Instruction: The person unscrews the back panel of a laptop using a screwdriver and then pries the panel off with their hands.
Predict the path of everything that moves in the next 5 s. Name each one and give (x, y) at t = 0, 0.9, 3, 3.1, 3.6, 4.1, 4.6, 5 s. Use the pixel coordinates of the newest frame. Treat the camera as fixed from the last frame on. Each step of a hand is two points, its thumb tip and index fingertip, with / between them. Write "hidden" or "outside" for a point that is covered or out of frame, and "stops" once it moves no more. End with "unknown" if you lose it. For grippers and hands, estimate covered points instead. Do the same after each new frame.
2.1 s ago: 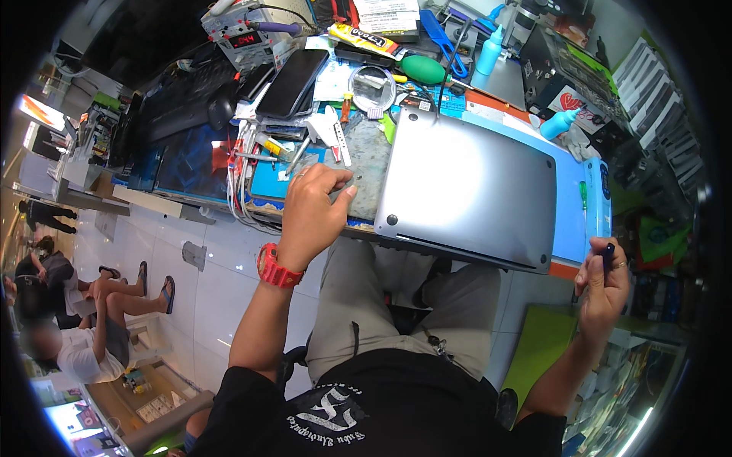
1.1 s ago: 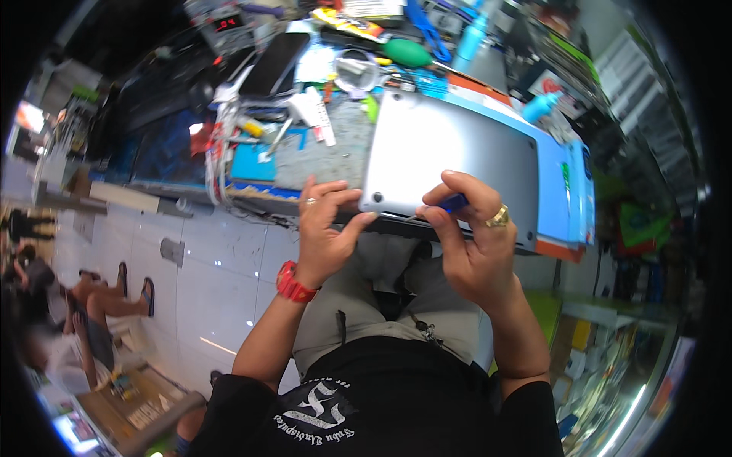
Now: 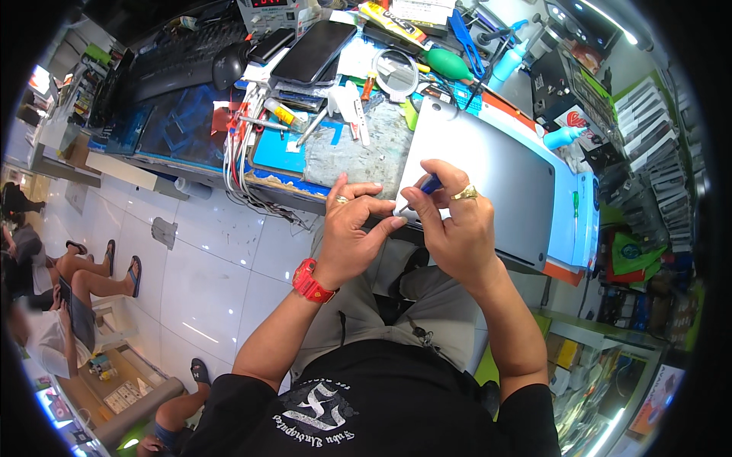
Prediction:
blue-handled screwdriver: (424, 189) (404, 207) (401, 212) (398, 212) (401, 211) (403, 212) (403, 209) (413, 203)
right hand: (407, 194)/(422, 165) (409, 207)/(396, 178) (415, 213)/(419, 199) (415, 214)/(417, 200) (423, 213)/(425, 198) (430, 214)/(429, 199) stops

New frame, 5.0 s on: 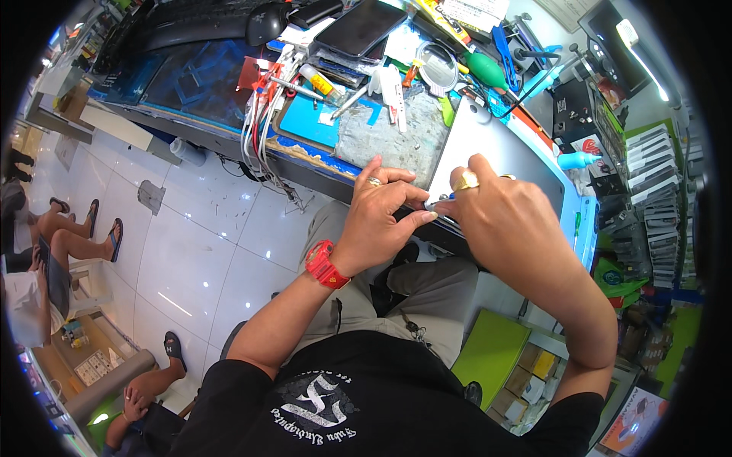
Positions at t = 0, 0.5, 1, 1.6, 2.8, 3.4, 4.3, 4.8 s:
blue-handled screwdriver: (448, 198) (450, 197) (441, 201) (454, 197) (570, 221) (542, 232) (581, 167) (580, 189)
left hand: (429, 216)/(423, 202) (428, 216)/(424, 202) (429, 219)/(425, 204) (433, 217)/(428, 198) (395, 169)/(394, 145) (403, 179)/(397, 154) (415, 224)/(422, 182) (411, 218)/(418, 178)
right hand: (466, 213)/(466, 201) (464, 210)/(463, 191) (460, 202)/(468, 193) (469, 201)/(472, 198) (569, 223)/(583, 209) (546, 233)/(555, 222) (595, 158)/(592, 162) (592, 182)/(588, 187)

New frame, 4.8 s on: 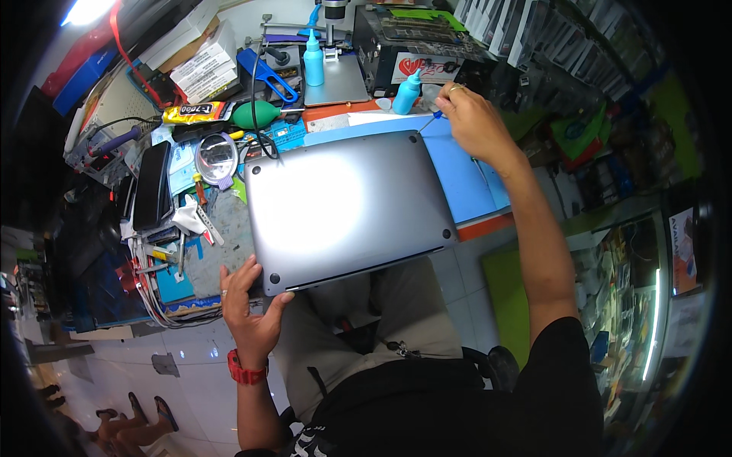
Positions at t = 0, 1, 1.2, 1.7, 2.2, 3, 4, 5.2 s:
right hand: (441, 98)/(445, 103) (431, 107)/(441, 107) (424, 107)/(435, 108) (427, 104)/(432, 103) (446, 108)/(447, 106) (433, 102)/(435, 103) (428, 101)/(435, 102) (425, 108)/(435, 107)

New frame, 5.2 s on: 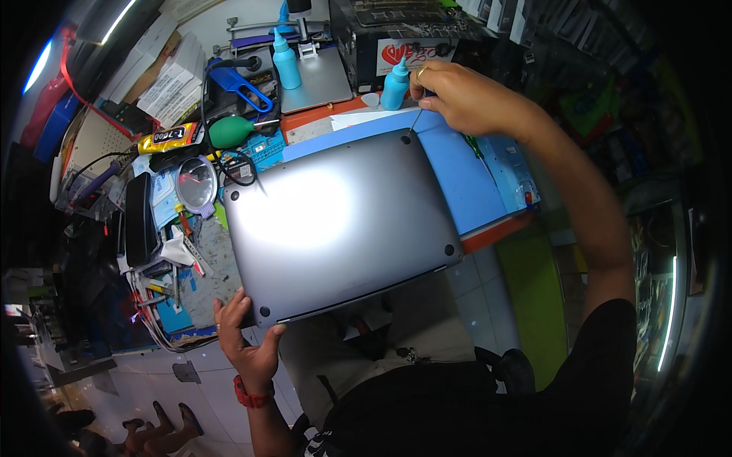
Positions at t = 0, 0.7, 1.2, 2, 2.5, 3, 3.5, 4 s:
blue-handled screwdriver: (421, 109) (427, 110) (429, 112) (266, 216) (272, 214) (414, 166) (432, 145) (440, 104)
left hand: (283, 323)/(248, 299) (279, 323)/(248, 299) (251, 332)/(245, 297) (237, 269)/(219, 258) (229, 275)/(223, 278) (231, 283)/(225, 283) (237, 286)/(226, 275) (231, 292)/(212, 278)
right hand: (417, 101)/(429, 98) (421, 101)/(434, 98) (426, 109)/(436, 103) (257, 228)/(261, 219) (264, 225)/(267, 216) (401, 171)/(405, 170) (434, 151)/(436, 142) (421, 107)/(427, 81)

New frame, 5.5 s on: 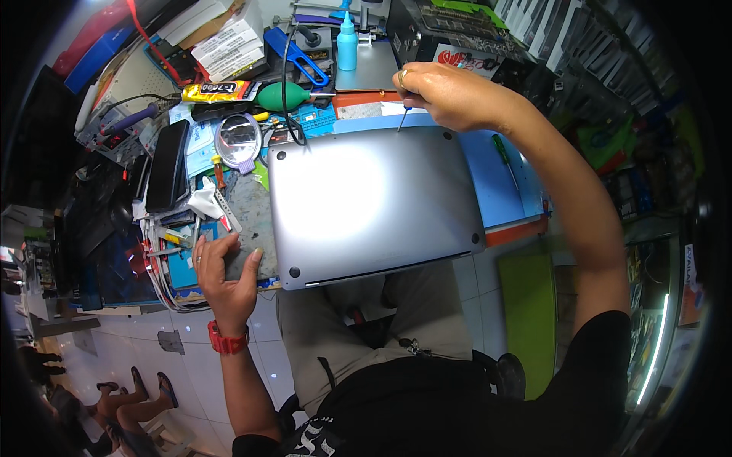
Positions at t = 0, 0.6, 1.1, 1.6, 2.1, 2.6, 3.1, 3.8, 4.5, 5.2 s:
blue-handled screwdriver: (407, 107) (411, 104) (401, 105) (411, 104) (409, 105) (409, 105) (410, 104) (410, 105) (286, 196) (287, 195)
left hand: (255, 254)/(238, 237) (259, 252)/(239, 236) (257, 253)/(239, 236) (261, 251)/(242, 235) (261, 251)/(243, 237) (262, 251)/(244, 236) (261, 251)/(242, 235) (259, 252)/(240, 235) (264, 248)/(247, 233) (263, 232)/(259, 231)
right hand: (401, 96)/(407, 96) (401, 98)/(419, 92) (392, 100)/(408, 94) (408, 92)/(422, 86) (400, 95)/(419, 94) (405, 101)/(416, 93) (404, 97)/(415, 92) (407, 99)/(419, 95) (287, 190)/(294, 186) (286, 191)/(294, 186)

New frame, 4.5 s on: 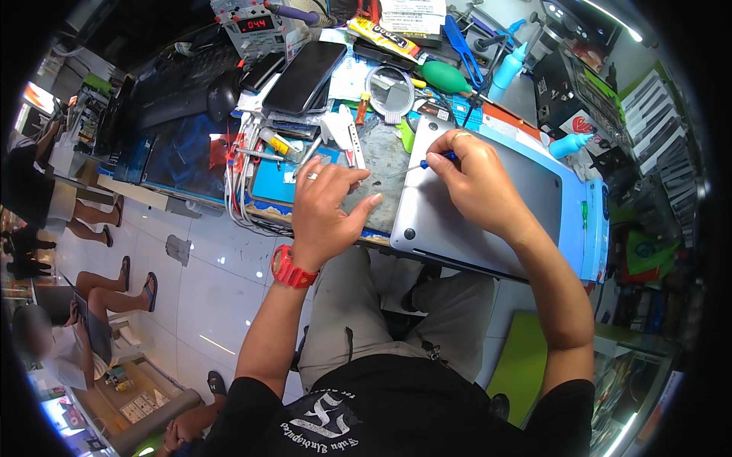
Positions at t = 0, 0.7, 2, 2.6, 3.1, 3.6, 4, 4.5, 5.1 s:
blue-handled screwdriver: (428, 162) (427, 162) (504, 127) (497, 121) (496, 119) (496, 120) (497, 120) (500, 120) (502, 117)
left hand: (374, 199)/(366, 177) (381, 184)/(375, 181) (379, 196)/(369, 176) stops
right hand: (435, 158)/(437, 158) (431, 159)/(435, 158) (508, 118)/(511, 120) (493, 111)/(503, 109) (489, 110)/(503, 110) (494, 113)/(503, 114) (487, 104)/(507, 113) (490, 107)/(504, 108) (503, 112)/(511, 112)

